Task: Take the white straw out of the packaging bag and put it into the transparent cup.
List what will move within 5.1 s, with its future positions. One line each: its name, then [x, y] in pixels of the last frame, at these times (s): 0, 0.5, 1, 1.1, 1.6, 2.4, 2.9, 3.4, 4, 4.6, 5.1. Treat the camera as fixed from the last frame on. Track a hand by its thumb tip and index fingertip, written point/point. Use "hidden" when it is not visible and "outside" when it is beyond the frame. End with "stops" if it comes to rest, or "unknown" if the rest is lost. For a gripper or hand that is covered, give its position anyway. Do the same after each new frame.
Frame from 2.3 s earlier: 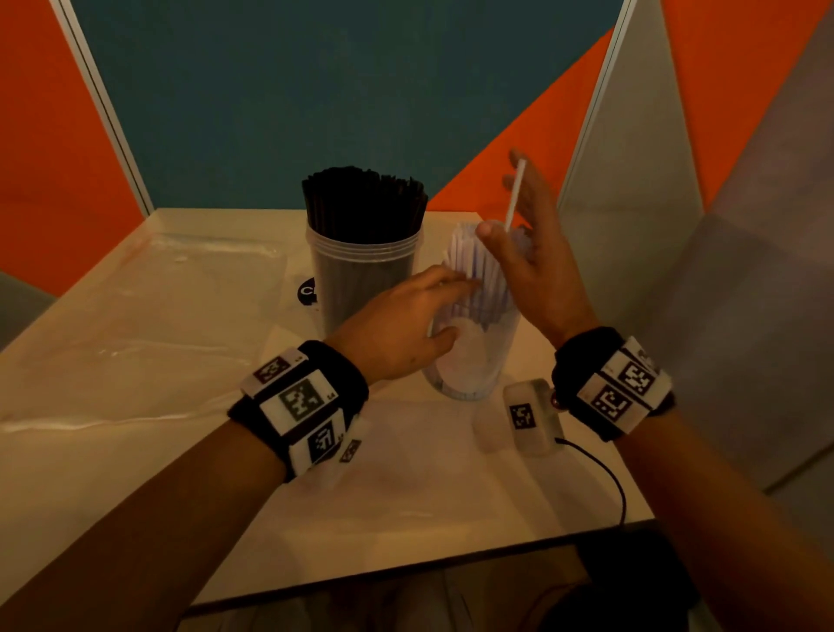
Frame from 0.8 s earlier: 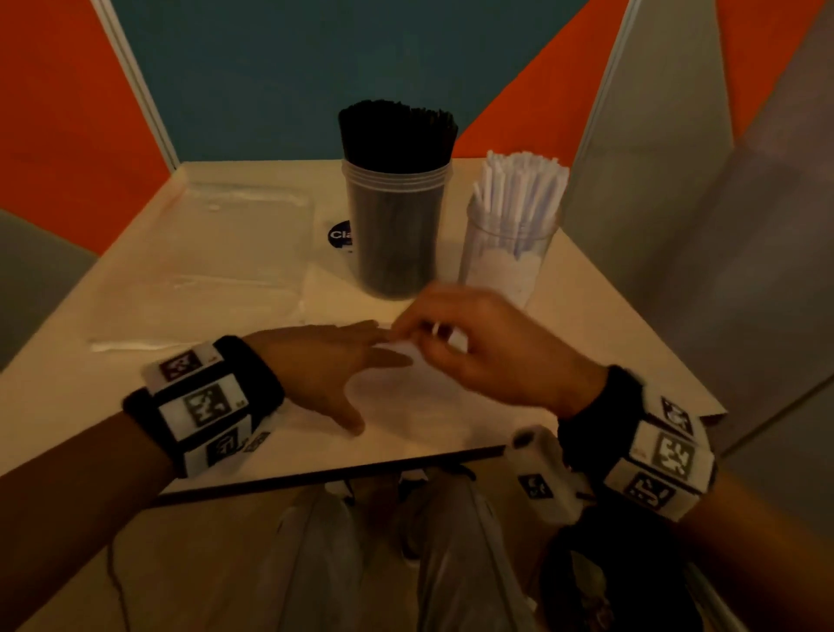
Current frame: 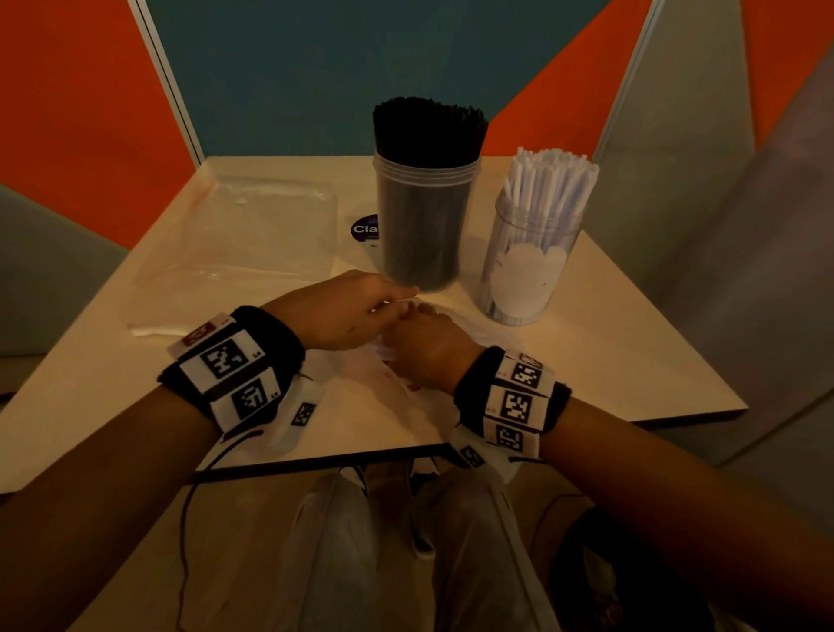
small packaging bag with red print: [384, 367] [377, 367] [380, 364] [381, 365] [389, 349] [417, 347] [469, 351] [469, 351] [469, 351] [469, 351] [389, 367]
thick bunch of white straws: hidden hidden hidden hidden [401, 296] [610, 101] [574, 126] hidden hidden hidden hidden
left hand: [408, 304]/[423, 293] [411, 309]/[421, 298] [405, 304]/[415, 294] [402, 300]/[415, 292] [382, 271]/[393, 286] [416, 309]/[406, 311] [584, 200]/[532, 111] [590, 202]/[524, 106] [575, 169]/[558, 130] [434, 364]/[445, 311] [393, 316]/[417, 301]
right hand: [379, 360]/[378, 339] [380, 353]/[377, 336] [397, 340]/[384, 318] [394, 344]/[381, 319] [410, 317]/[382, 290] [629, 25]/[625, 39] [545, 130]/[554, 122] [559, 142]/[543, 145] [569, 135]/[566, 131] [552, 236]/[543, 218] [401, 364]/[375, 354]

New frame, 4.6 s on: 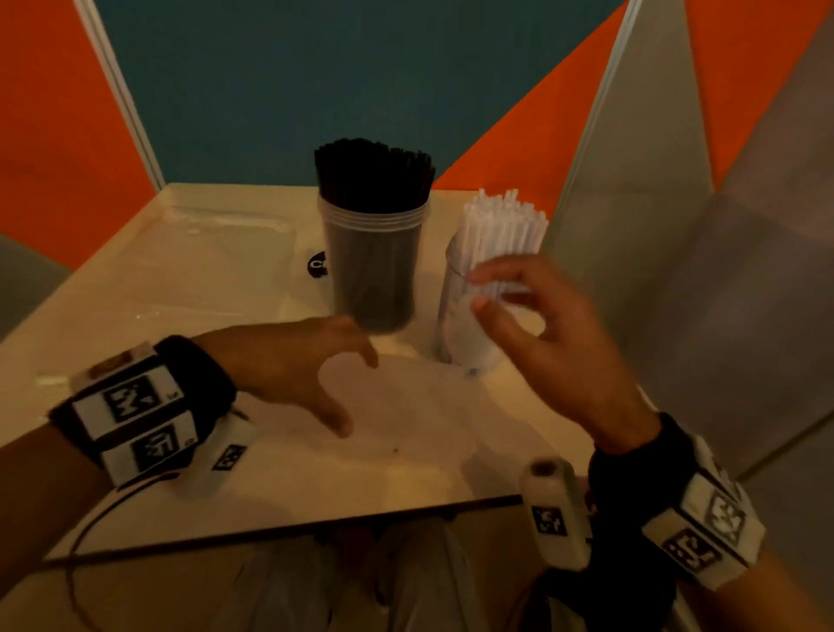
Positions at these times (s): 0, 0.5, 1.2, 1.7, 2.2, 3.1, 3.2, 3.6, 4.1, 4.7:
small packaging bag with red print: [371, 417] [319, 426] [304, 427] [313, 430] [399, 431] stops
small bunch of white straws: hidden hidden hidden [333, 385] [575, 146] hidden hidden hidden hidden hidden
left hand: [359, 430]/[381, 365] [320, 373]/[352, 353] [350, 364]/[368, 353] [325, 362]/[352, 365] [433, 290]/[429, 264] [537, 247]/[519, 202] [522, 244]/[507, 186] [524, 253]/[480, 167] [528, 248]/[471, 153] [352, 312]/[377, 307]
right hand: [479, 297]/[470, 278] [328, 425]/[303, 412] [304, 414]/[308, 389] [341, 402]/[326, 391] [598, 100]/[592, 93] [500, 195]/[508, 170] [495, 196]/[503, 171] [490, 197]/[497, 174] [503, 191]/[497, 176] [374, 404]/[355, 378]

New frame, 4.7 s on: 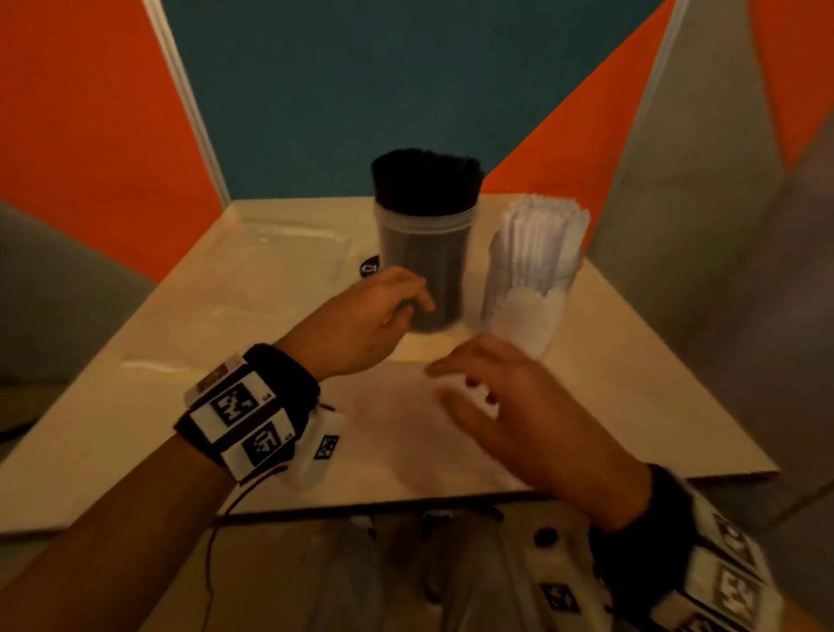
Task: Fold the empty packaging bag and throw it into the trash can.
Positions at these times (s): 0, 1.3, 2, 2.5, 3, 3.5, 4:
small packaging bag with red print: [397, 424] [366, 443] [361, 446] [360, 450] [360, 458] [360, 464] [366, 467]
left hand: [410, 307]/[433, 302] [348, 461]/[356, 459] [346, 472]/[350, 475] [348, 495]/[346, 475] [345, 470]/[340, 472] [329, 461]/[340, 466] [343, 481]/[353, 464]
right hand: [438, 387]/[418, 366] [440, 466]/[426, 461] [434, 489]/[422, 465] [417, 476]/[421, 461] [432, 470]/[432, 469] [418, 483]/[431, 467] [430, 458]/[452, 475]

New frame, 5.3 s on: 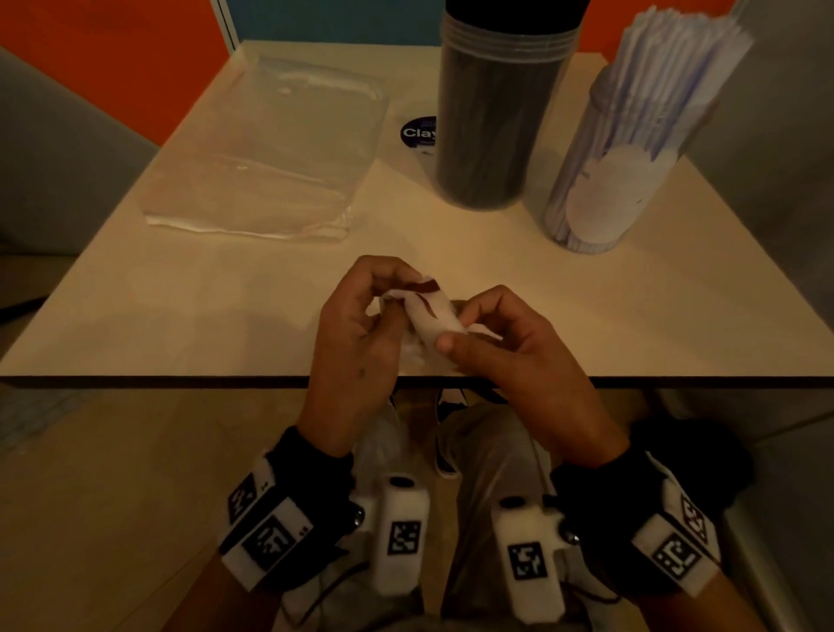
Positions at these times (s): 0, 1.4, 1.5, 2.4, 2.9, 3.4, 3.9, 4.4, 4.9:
small packaging bag with red print: [427, 317] [332, 296] [346, 319] [374, 343] [379, 348] hidden hidden hidden hidden
large clear plastic bag: [276, 150] [261, 218] [275, 233] [329, 242] [316, 256] [321, 247] [309, 241] [323, 252] [331, 249]
left hand: [402, 299]/[418, 284] [288, 288]/[282, 227] [326, 344]/[307, 243] [360, 331]/[367, 308] [374, 343]/[370, 342] [372, 319]/[374, 296] [367, 321]/[366, 314] [375, 352]/[372, 311] [368, 314]/[374, 293]
right hand: [441, 344]/[455, 332] [361, 308]/[343, 307] [378, 331]/[358, 329] [398, 333]/[376, 322] [358, 341]/[362, 333] [387, 319]/[361, 315] [366, 345]/[356, 305] [395, 312]/[382, 297] [405, 326]/[380, 300]

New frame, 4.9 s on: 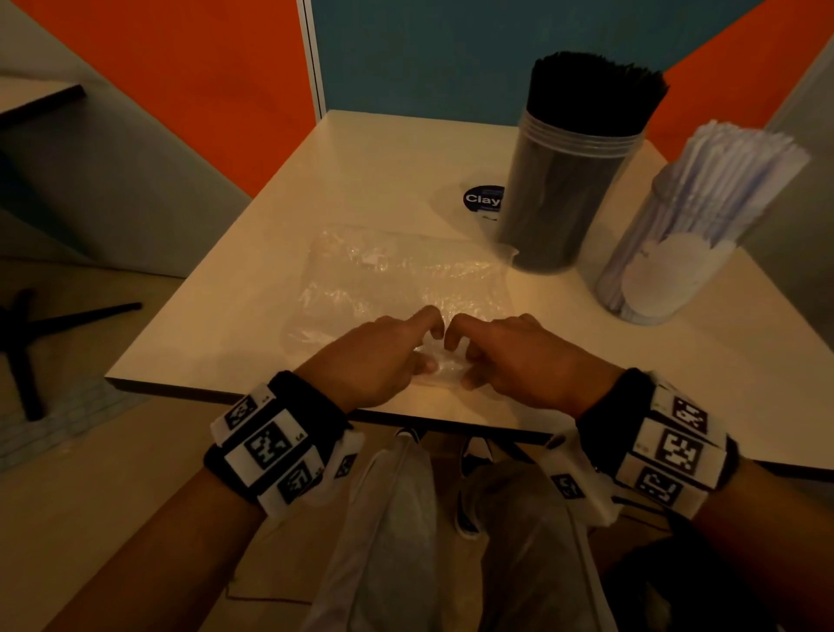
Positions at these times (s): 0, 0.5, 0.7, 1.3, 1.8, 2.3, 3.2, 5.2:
large clear plastic bag: [404, 297] [402, 301] [411, 304] [419, 312] [449, 328] [444, 336] [452, 302] hidden
left hand: [434, 360]/[441, 341] [421, 366]/[439, 344] [403, 353]/[423, 343] [425, 357]/[432, 343] [455, 332]/[444, 315] [426, 329]/[438, 329] [407, 276]/[447, 244] unknown
right hand: [467, 375]/[446, 348] [458, 355]/[453, 343] [448, 395]/[440, 331] [459, 364]/[444, 330] [473, 344]/[449, 328] [452, 364]/[451, 323] [449, 318]/[462, 277] unknown

